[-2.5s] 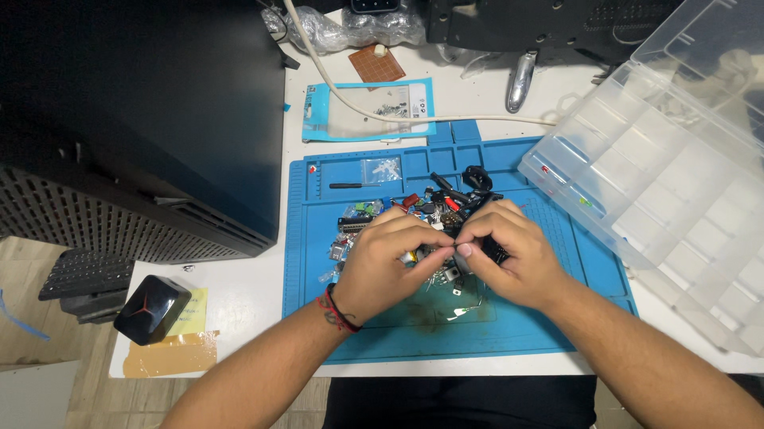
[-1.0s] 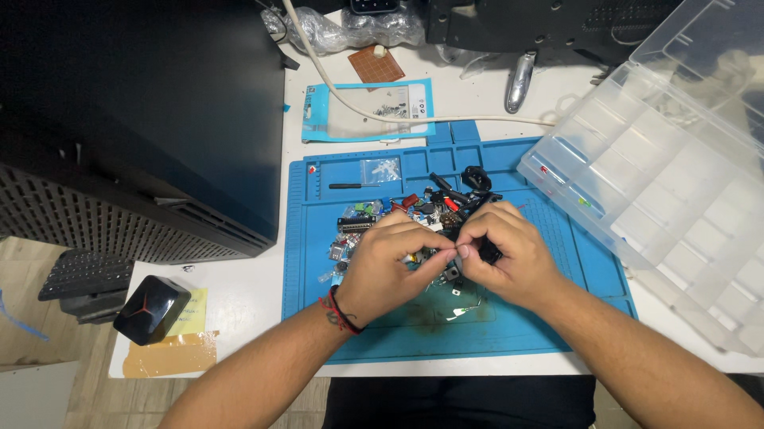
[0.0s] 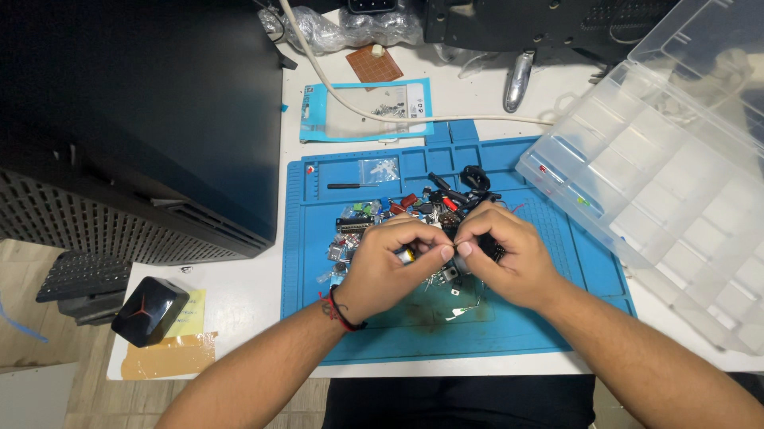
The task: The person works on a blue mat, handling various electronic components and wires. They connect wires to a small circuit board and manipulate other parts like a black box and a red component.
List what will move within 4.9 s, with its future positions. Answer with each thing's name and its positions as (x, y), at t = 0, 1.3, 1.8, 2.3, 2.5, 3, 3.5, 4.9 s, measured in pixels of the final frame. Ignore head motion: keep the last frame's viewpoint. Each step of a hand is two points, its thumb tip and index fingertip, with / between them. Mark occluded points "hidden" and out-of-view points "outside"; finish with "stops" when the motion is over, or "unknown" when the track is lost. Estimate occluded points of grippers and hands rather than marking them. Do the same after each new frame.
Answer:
tiny LED with wire leads: (455, 248) (453, 243) (456, 246) (453, 244) (452, 246) (454, 250) (452, 245) (491, 221)
left hand: (449, 249)/(450, 248) (448, 245)/(450, 243) (448, 248)/(453, 246) (447, 246)/(452, 245) (445, 246)/(450, 245) (448, 249)/(449, 250) (444, 245)/(448, 245) (449, 249)/(446, 218)
right hand: (459, 243)/(460, 246) (454, 238)/(460, 238) (455, 239)/(459, 241) (455, 239)/(457, 241) (456, 242)/(457, 242) (457, 244)/(457, 247) (456, 246)/(456, 243) (503, 217)/(496, 215)

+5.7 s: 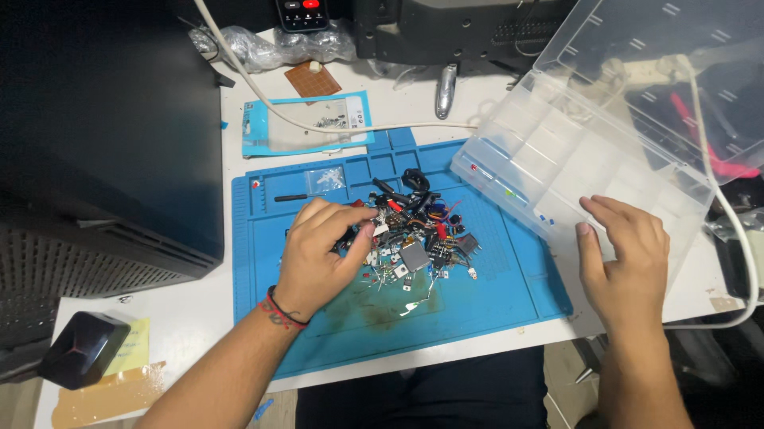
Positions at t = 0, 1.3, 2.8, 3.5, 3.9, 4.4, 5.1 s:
small dark component with wire legs: hidden hidden (391, 238) (407, 251) (612, 254) (600, 255) (583, 255)
left hand: (369, 226)/(375, 219) (237, 189)/(314, 197) (383, 240)/(389, 238) (396, 261)/(397, 248) (393, 257)/(395, 246) (395, 250)/(393, 241) (397, 275)/(385, 267)
right hand: (582, 226)/(580, 205) (382, 273)/(391, 263) (394, 242)/(399, 234) (429, 251)/(427, 248) (612, 257)/(631, 255) (619, 261)/(637, 254) (436, 270)/(432, 251)

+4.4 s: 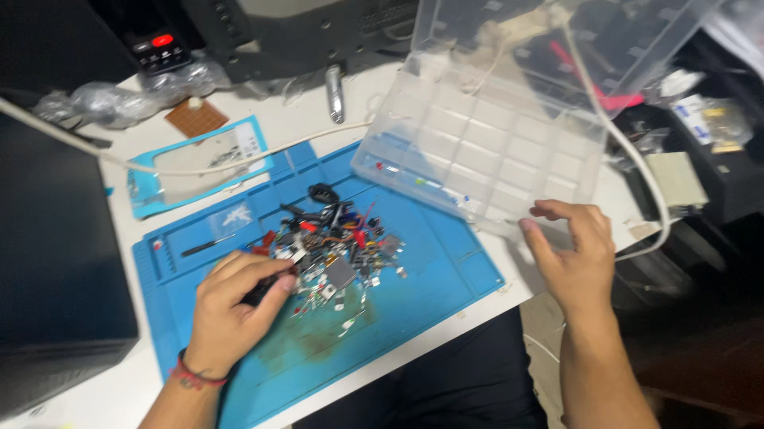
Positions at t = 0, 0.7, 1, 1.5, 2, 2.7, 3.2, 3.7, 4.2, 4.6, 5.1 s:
small dark component with wire legs: (505, 223) (489, 228) stops
left hand: (295, 279)/(293, 269) (305, 303)/(290, 298) (312, 319)/(306, 304) (322, 318)/(314, 306) (327, 314)/(325, 296) (302, 293)/(295, 257) (300, 291)/(304, 267) (315, 298)/(312, 279) stops
right hand: (526, 224)/(539, 212) (342, 287)/(336, 268) (335, 280)/(332, 266) (352, 301)/(355, 293) (342, 275)/(349, 270) (325, 263)/(330, 242) (331, 274)/(335, 263) (349, 280)/(351, 269) (339, 273)/(345, 272) stops

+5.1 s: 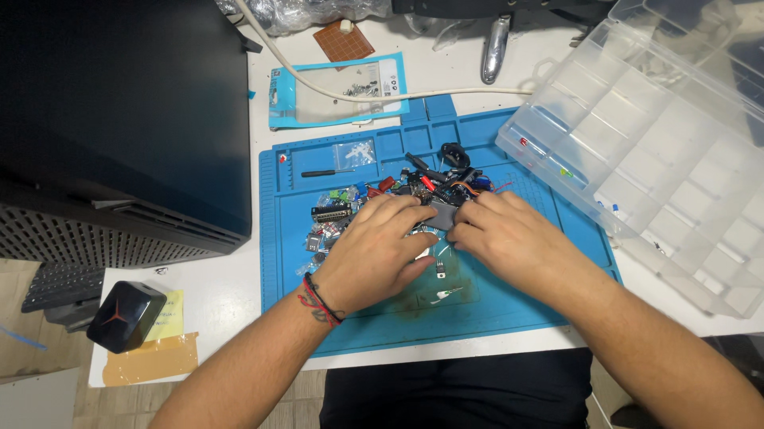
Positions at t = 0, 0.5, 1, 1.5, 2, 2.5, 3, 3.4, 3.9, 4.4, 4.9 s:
left hand: (430, 259)/(431, 240) (430, 261)/(434, 239) (434, 253)/(430, 245) (431, 244)/(431, 244) (433, 244)/(438, 240) (436, 248)/(439, 241) (432, 244)/(439, 213) (431, 242)/(437, 232) stops
right hand: (453, 241)/(460, 237) (456, 239)/(460, 236) (444, 248)/(449, 242) (446, 247)/(446, 236) (445, 242)/(446, 237) (448, 235)/(450, 230) (443, 239)/(440, 234) (438, 247)/(444, 235) (441, 237)/(445, 231) stops

